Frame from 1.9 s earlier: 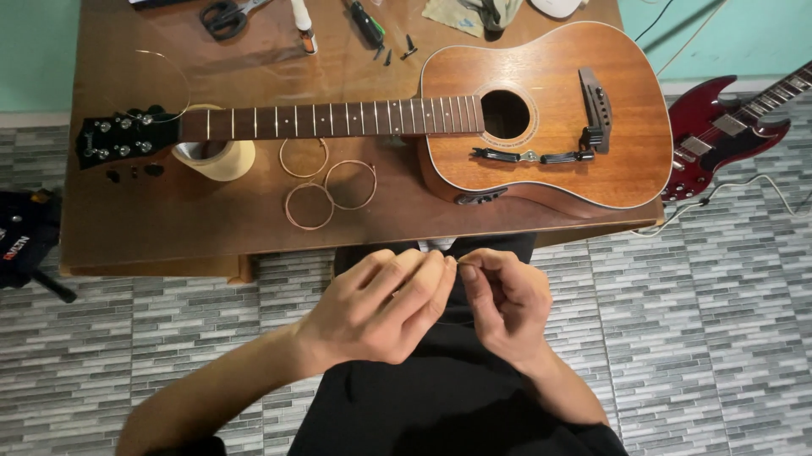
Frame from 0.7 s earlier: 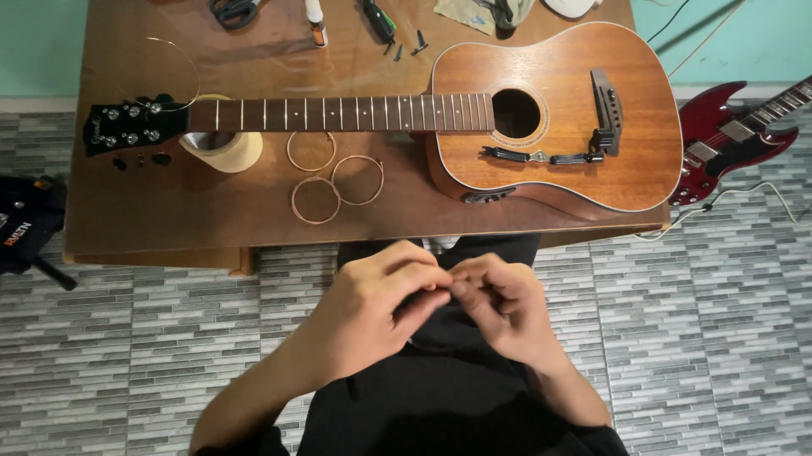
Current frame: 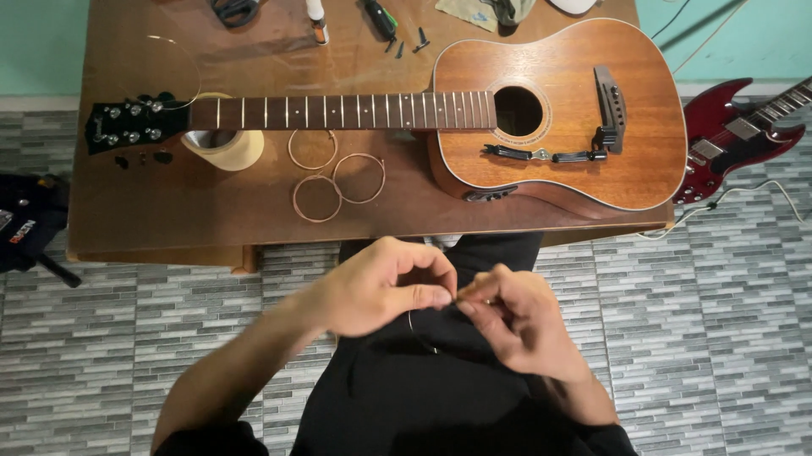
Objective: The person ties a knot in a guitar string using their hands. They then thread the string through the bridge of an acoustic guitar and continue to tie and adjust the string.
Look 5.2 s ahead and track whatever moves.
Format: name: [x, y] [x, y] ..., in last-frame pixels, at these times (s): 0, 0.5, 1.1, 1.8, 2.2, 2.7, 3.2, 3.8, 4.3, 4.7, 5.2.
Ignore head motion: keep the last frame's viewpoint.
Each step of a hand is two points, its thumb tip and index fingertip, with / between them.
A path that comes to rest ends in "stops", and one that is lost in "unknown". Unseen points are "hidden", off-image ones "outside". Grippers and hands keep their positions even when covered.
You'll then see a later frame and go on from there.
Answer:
thin silver guitar string: [444, 317] [453, 317] [462, 324] [456, 332] [456, 322] [462, 276] [456, 252] [447, 296] [447, 251] [457, 253] [434, 235]
left hand: [449, 299]/[450, 299] [456, 309]/[454, 307] [462, 311]/[461, 308] [450, 349]/[467, 310] [464, 306]/[466, 298] [451, 269]/[445, 279] [428, 251]/[430, 253] [459, 256]/[480, 240] [409, 194]/[407, 175] [453, 231]/[455, 247] [385, 195]/[399, 228]
right hand: [463, 304]/[470, 309] [469, 313]/[468, 306] [473, 318]/[477, 316] [491, 333]/[490, 332] [477, 306]/[477, 297] [470, 302]/[484, 270] [484, 275]/[485, 264] [449, 266]/[443, 267] [464, 291]/[458, 283] [483, 254]/[476, 258] [516, 267]/[514, 271]

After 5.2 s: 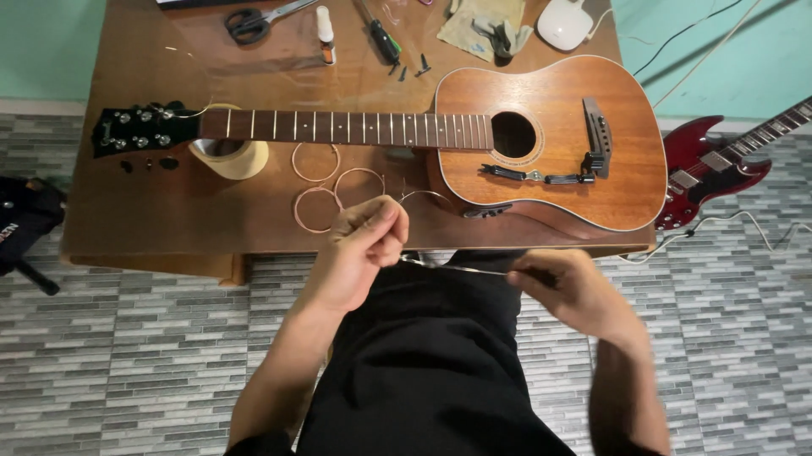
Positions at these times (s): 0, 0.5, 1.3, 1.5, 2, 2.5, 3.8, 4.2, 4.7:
thin silver guitar string: [438, 243] [444, 197] [450, 217] [451, 212] [444, 183] [410, 198] [419, 209] [433, 212] [452, 224]
left hand: [394, 202]/[406, 235] [425, 207]/[453, 203] [417, 218]/[420, 251] [413, 207]/[416, 239] [407, 192]/[414, 213] [369, 184]/[378, 202] [387, 191]/[380, 224] [398, 198]/[392, 229] [435, 217]/[436, 250]
right hand: [513, 278]/[511, 282] [446, 249]/[434, 219] [471, 221]/[460, 207] [468, 221]/[462, 229] [475, 229]/[491, 198] [428, 267]/[414, 264] [418, 294]/[405, 300] [417, 283]/[404, 286] [472, 212]/[458, 208]

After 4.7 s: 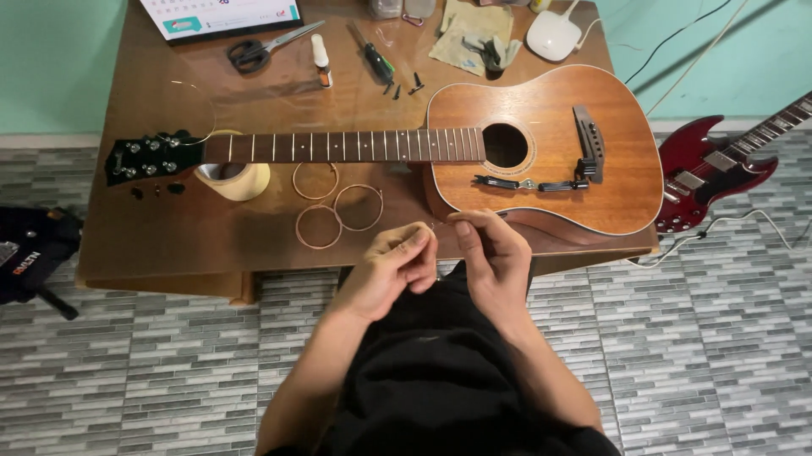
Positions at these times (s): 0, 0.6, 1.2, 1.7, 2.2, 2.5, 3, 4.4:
thin silver guitar string: [443, 234] [435, 215] [431, 226] [383, 176] [416, 194] [421, 206] [442, 231] [426, 272]
left hand: [426, 228]/[428, 260] [415, 216]/[436, 226] [402, 206]/[417, 209] [343, 184]/[361, 190] [385, 226]/[394, 240] [381, 237]/[395, 246] [434, 238]/[452, 224] [410, 248]/[419, 233]
right hand: [461, 221]/[447, 218] [455, 215]/[442, 212] [461, 237]/[450, 235] [426, 296]/[409, 297] [456, 219]/[454, 201] [452, 218]/[451, 205] [459, 230]/[449, 216] [459, 247]/[449, 238]

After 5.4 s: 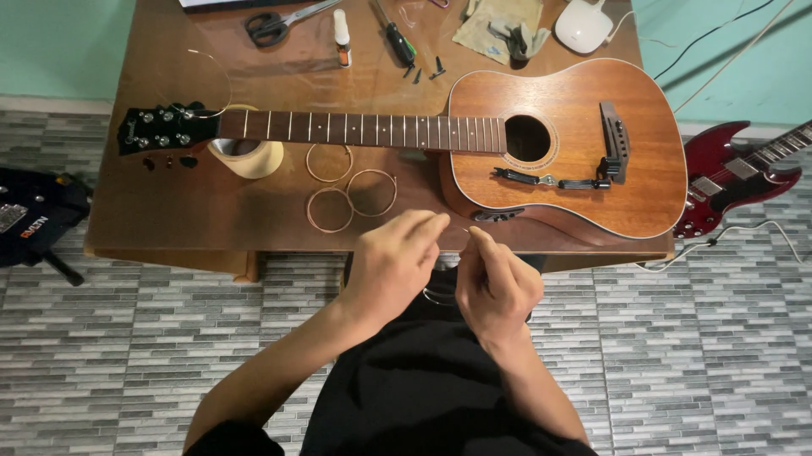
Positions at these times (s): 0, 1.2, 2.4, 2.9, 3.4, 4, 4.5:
thin silver guitar string: [449, 263] [451, 264] [434, 278] [441, 281] [427, 291] [424, 291] [427, 280]
left hand: [435, 231]/[450, 222] [434, 249]/[436, 235] [436, 248]/[449, 242] [432, 246]/[456, 245] [441, 255]/[444, 255] [436, 261]/[434, 277] [439, 249]/[448, 248]
right hand: [481, 243]/[472, 230] [495, 245]/[485, 234] [455, 246]/[444, 238] [465, 245]/[454, 252] [448, 264]/[445, 264] [451, 267]/[442, 270] [457, 249]/[454, 250]

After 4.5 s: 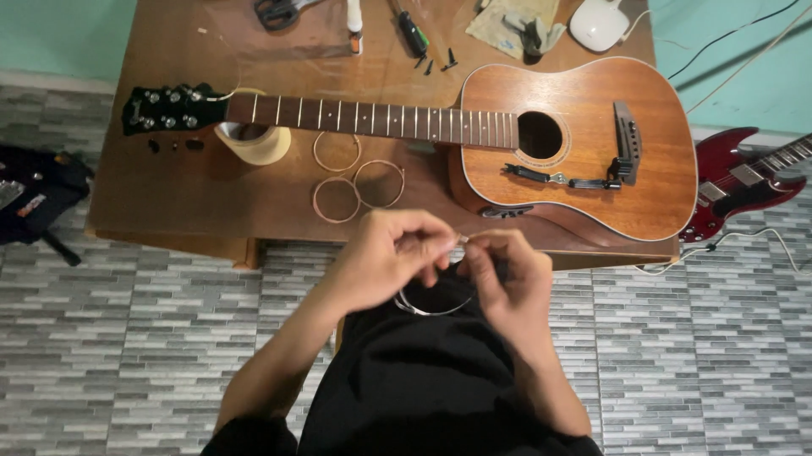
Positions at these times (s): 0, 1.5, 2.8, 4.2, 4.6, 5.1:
thin silver guitar string: [439, 276] [460, 259] [468, 256] [463, 281] [470, 288] [456, 261]
left hand: [453, 244]/[462, 245] [445, 249]/[467, 261] [445, 254]/[457, 281] [444, 255]/[451, 284] [450, 272]/[453, 303] [423, 231]/[438, 250]
right hand: [470, 245]/[467, 246] [474, 246]/[478, 227] [482, 243]/[490, 230] [487, 264]/[487, 260] [494, 249]/[483, 252] [487, 246]/[494, 215]

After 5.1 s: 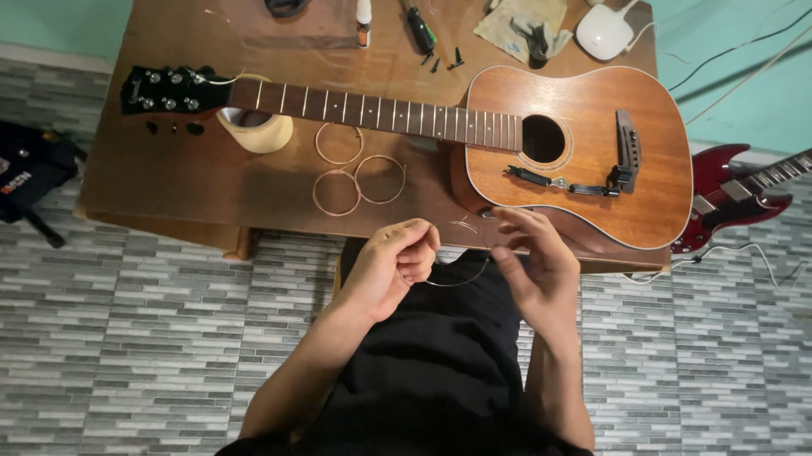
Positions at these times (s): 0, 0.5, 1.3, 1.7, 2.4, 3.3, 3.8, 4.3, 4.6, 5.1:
thin silver guitar string: [457, 257] [395, 248] [387, 168] stops
thin curved guitar string: [237, 38] hidden hidden hidden [197, 64] [104, 51] [124, 52] [222, 54] [362, 205] [524, 257]
left hand: [426, 226]/[440, 245] [350, 216]/[380, 225] [316, 241]/[330, 239] [275, 216]/[285, 216] [170, 53]/[171, 51] [57, 49]/[58, 49] [85, 58]/[86, 53] [130, 51]/[129, 33] [350, 237]/[337, 190] [512, 263]/[519, 253]
right hand: [490, 243]/[499, 212] [413, 251]/[409, 251] [393, 156]/[395, 154] [409, 189]/[412, 184] [332, 124]/[331, 123] [187, 62]/[182, 74] [180, 75]/[180, 77] [291, 69]/[287, 76] [383, 213]/[375, 200] [525, 262]/[523, 256]

